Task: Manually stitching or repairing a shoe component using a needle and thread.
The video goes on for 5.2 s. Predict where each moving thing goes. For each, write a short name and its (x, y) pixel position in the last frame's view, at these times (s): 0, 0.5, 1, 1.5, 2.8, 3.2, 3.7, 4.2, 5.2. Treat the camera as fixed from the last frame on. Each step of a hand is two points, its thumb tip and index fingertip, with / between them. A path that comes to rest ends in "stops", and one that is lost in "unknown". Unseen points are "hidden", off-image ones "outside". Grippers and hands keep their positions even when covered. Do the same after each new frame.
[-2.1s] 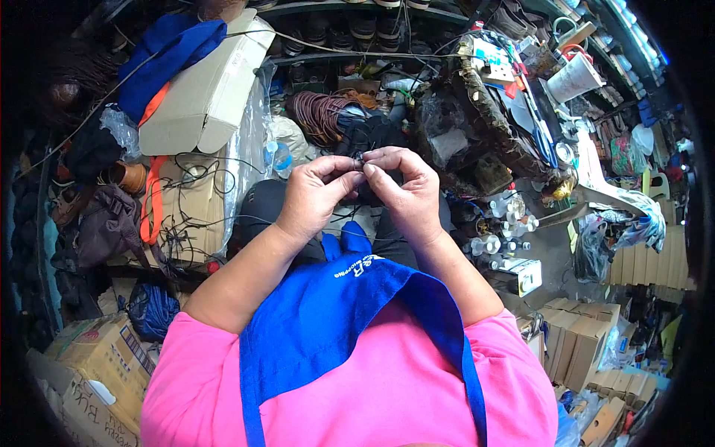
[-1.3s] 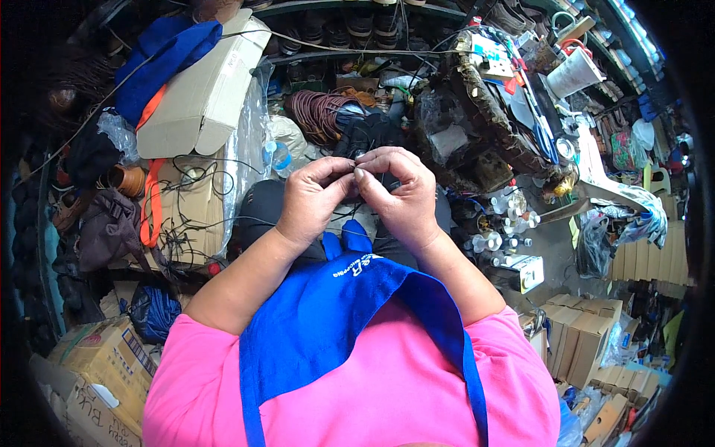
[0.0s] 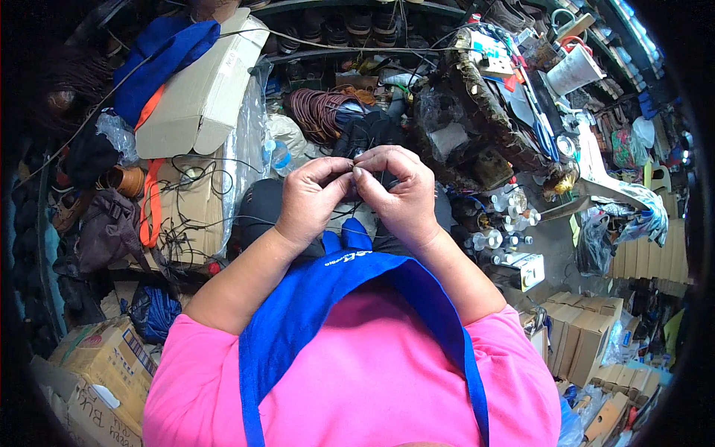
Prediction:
left hand: (352, 176)/(355, 166) (352, 177)/(354, 168) (352, 178)/(353, 168) (352, 176)/(356, 167) (352, 179)/(352, 167) (353, 182)/(352, 164) (337, 171)/(341, 162) (338, 171)/(340, 163) (338, 162)/(338, 161)

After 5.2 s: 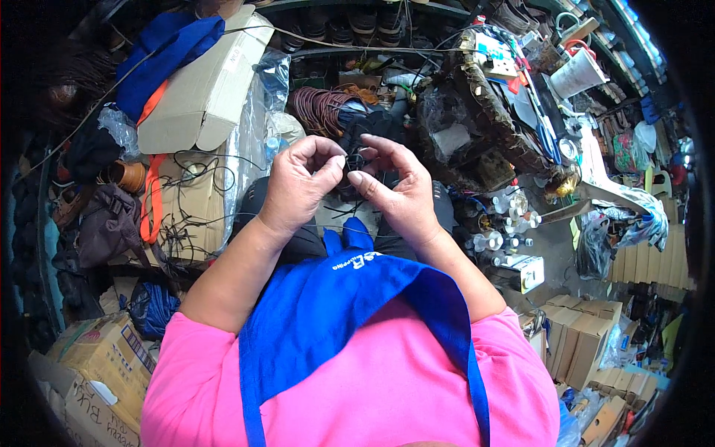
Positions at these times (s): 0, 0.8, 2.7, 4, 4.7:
right hand: (353, 175)/(366, 142) (354, 169)/(355, 168) unknown

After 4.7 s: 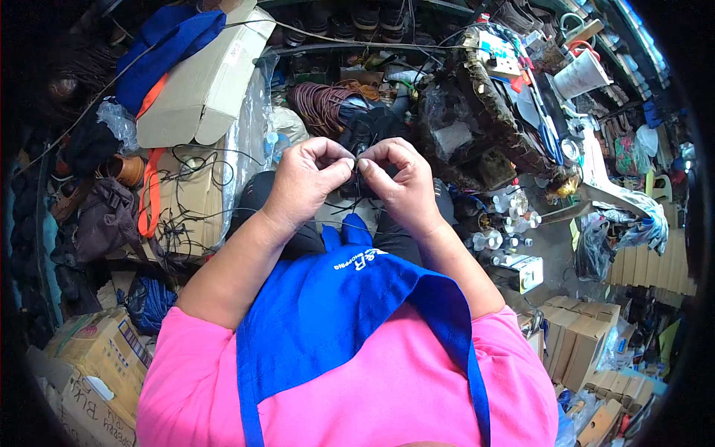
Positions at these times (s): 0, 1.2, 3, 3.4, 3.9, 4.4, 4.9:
right hand: (363, 166)/(367, 162) (362, 168)/(355, 168) (366, 168)/(357, 172) (380, 155)/(353, 160) (364, 176)/(358, 174) stops

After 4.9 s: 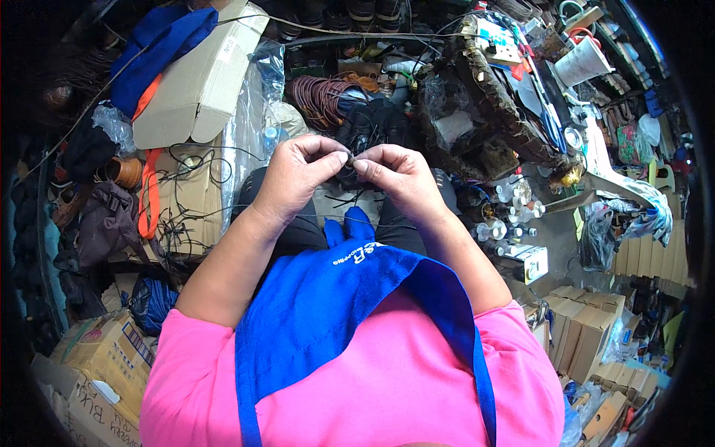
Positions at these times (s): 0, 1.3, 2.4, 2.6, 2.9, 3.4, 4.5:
left hand: (341, 158)/(345, 153) (354, 159)/(357, 158) (348, 154)/(348, 151) (351, 158)/(349, 156) (351, 156)/(347, 156) (347, 154)/(346, 153) (352, 149)/(350, 149)
right hand: (359, 166)/(356, 167) (371, 163)/(359, 164) (384, 147)/(365, 142) (370, 158)/(366, 147) (368, 157)/(370, 155) (385, 151)/(378, 150) (363, 168)/(359, 173)

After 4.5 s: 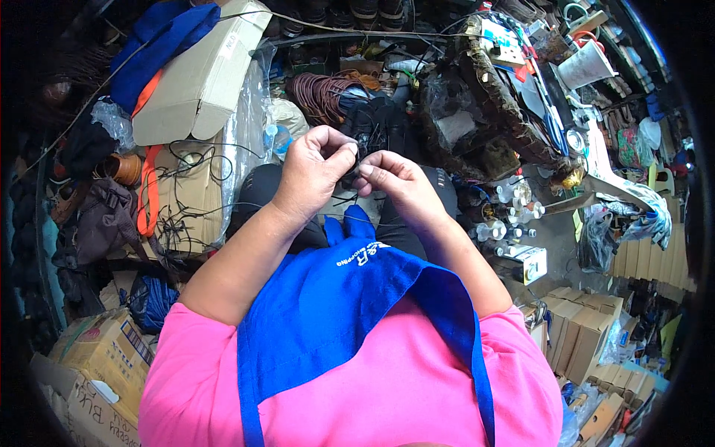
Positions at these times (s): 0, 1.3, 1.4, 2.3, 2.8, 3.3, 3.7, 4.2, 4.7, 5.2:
thin black thread: (359, 162) (367, 144) (366, 145) (360, 149) (357, 152) (358, 150) (364, 150) (357, 159) (337, 139) (348, 150)
left hand: (355, 148)/(352, 148) (345, 137)/(351, 133) (351, 143)/(354, 140) (349, 148)/(353, 143) (344, 143)/(352, 134) (349, 151)/(350, 145) (349, 155)/(354, 150) (345, 158)/(352, 150) (299, 117)/(302, 111) (326, 148)/(330, 138)
right hand: (366, 167)/(361, 172) (375, 158)/(376, 150) (373, 158)/(374, 148) (362, 163)/(365, 159) (365, 161)/(360, 157) (362, 163)/(364, 157) (371, 155)/(371, 150) (363, 169)/(362, 167) (380, 184)/(383, 190) (362, 164)/(366, 168)

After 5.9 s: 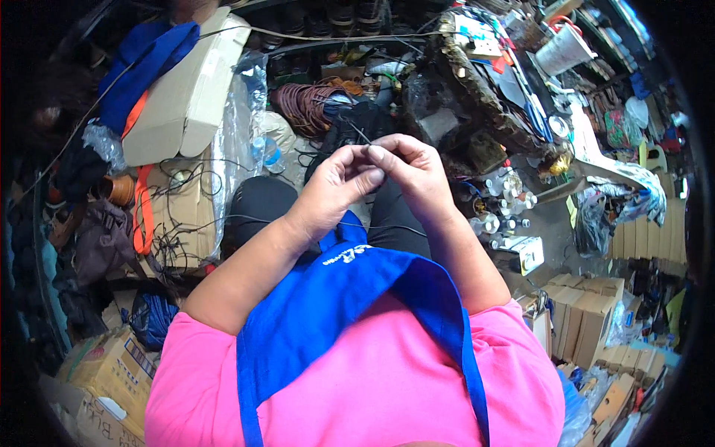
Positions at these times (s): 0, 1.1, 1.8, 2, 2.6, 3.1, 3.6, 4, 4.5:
thin black thread: (366, 145) (373, 179) (377, 175) (377, 162) (379, 170) (377, 168) (381, 162) (381, 164) (378, 171)
blue-handled scissors: (532, 107) (532, 107) (546, 100) (573, 111) (442, 204) (430, 200) (428, 199) (418, 189) (446, 187)
left hand: (380, 175)/(383, 154) (373, 182)/(377, 196) (376, 177)/(383, 183) (372, 165)/(380, 171) (373, 176)/(378, 182) (368, 178)/(370, 163) (378, 170)/(392, 147) (376, 166)/(380, 164) (368, 166)/(371, 166)
right hand: (374, 153)/(368, 154) (502, 84)/(506, 76) (533, 114)/(542, 126) (554, 123)/(557, 126) (452, 251)/(427, 221) (442, 241)/(418, 219) (458, 240)/(413, 214) (476, 225)/(403, 224) (470, 218)/(425, 218)

